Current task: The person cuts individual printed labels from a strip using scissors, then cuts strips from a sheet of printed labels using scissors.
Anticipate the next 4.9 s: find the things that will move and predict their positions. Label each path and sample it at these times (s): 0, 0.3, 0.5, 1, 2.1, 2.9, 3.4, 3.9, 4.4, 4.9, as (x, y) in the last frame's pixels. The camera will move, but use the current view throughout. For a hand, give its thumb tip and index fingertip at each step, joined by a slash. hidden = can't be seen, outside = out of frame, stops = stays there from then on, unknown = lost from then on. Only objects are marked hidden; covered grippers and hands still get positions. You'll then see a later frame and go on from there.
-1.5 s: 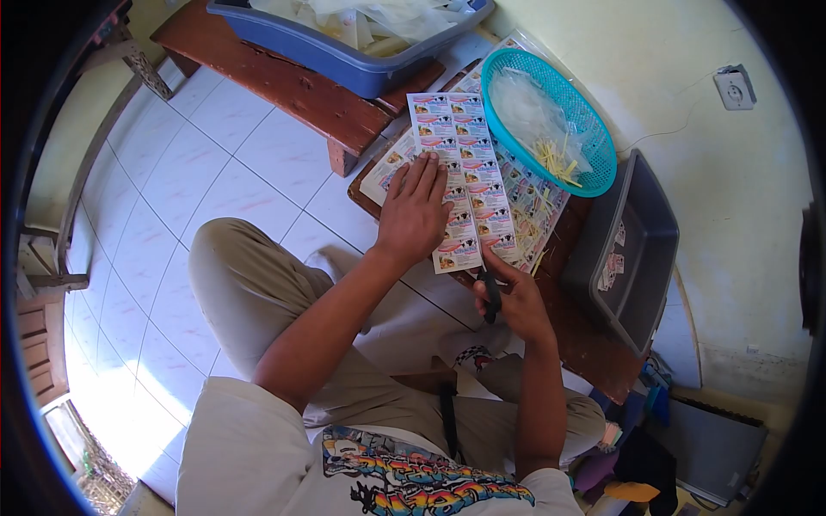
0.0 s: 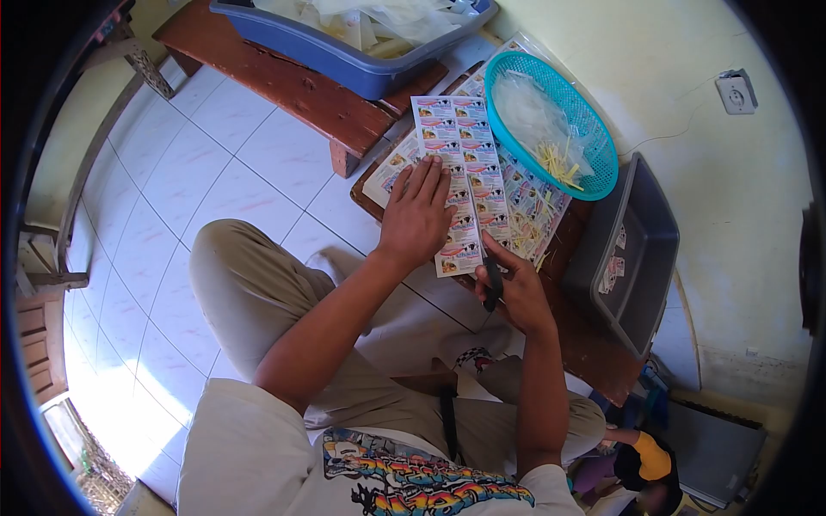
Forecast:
black-handled scissors: (488, 261) (487, 252) (487, 252) (485, 251) (491, 249) (483, 221) (484, 221) (483, 220) (482, 215) (480, 202)
right hand: (475, 270)/(480, 234) (473, 261)/(480, 225) (472, 262)/(480, 225) (471, 260)/(479, 223) (477, 259)/(483, 221) (472, 230)/(478, 197) (471, 230)/(477, 199) (470, 232)/(477, 198) (468, 225)/(476, 191) (467, 209)/(473, 183)

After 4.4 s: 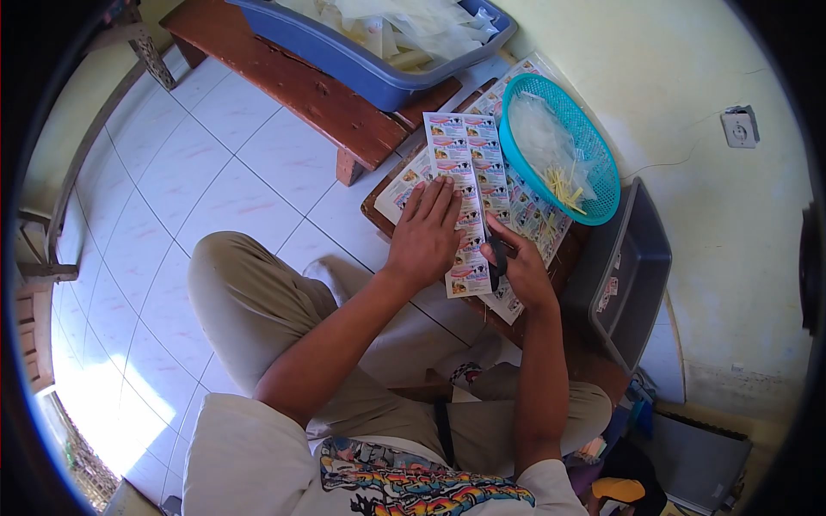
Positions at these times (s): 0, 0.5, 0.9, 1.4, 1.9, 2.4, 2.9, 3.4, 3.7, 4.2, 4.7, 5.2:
black-handled scissors: (492, 237) (490, 224) (489, 222) (489, 222) (489, 221) (490, 211) (488, 209) (488, 208) (488, 205) (488, 198) (485, 196) (485, 187)
right hand: (479, 247)/(486, 212) (478, 231)/(483, 203) (477, 229)/(481, 202) (476, 229)/(481, 200) (475, 231)/(481, 199) (478, 220)/(483, 190) (475, 219)/(482, 189) (475, 221)/(483, 187) (475, 214)/(482, 183) (474, 205)/(480, 177) (473, 206)/(479, 177) (473, 194)/(478, 168)

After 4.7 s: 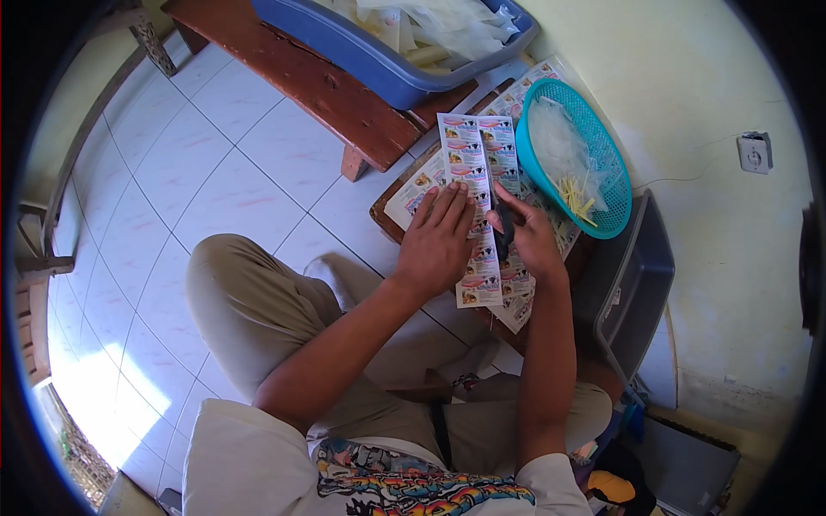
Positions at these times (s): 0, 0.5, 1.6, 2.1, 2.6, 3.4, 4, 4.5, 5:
black-handled scissors: (499, 205) (500, 196) (497, 193) (498, 186) (496, 186) (508, 244) (487, 258) (485, 269) (496, 275)
strip of printed labels: (474, 206) (474, 207) (474, 206) (474, 206) (473, 207) (477, 215) (470, 210) (476, 218) (486, 224)
left hand: (472, 242)/(472, 201) (472, 243)/(471, 200) (472, 243)/(472, 201) (473, 244)/(472, 202) (473, 243)/(473, 202) (472, 245)/(474, 205) (459, 237)/(471, 214) (488, 236)/(491, 212) (518, 232)/(528, 218)
right hand: (487, 215)/(493, 184) (488, 203)/(493, 175) (484, 200)/(489, 172) (485, 193)/(490, 169) (484, 192)/(490, 167) (507, 252)/(508, 219) (482, 287)/(493, 246) (486, 292)/(497, 249) (526, 276)/(552, 250)

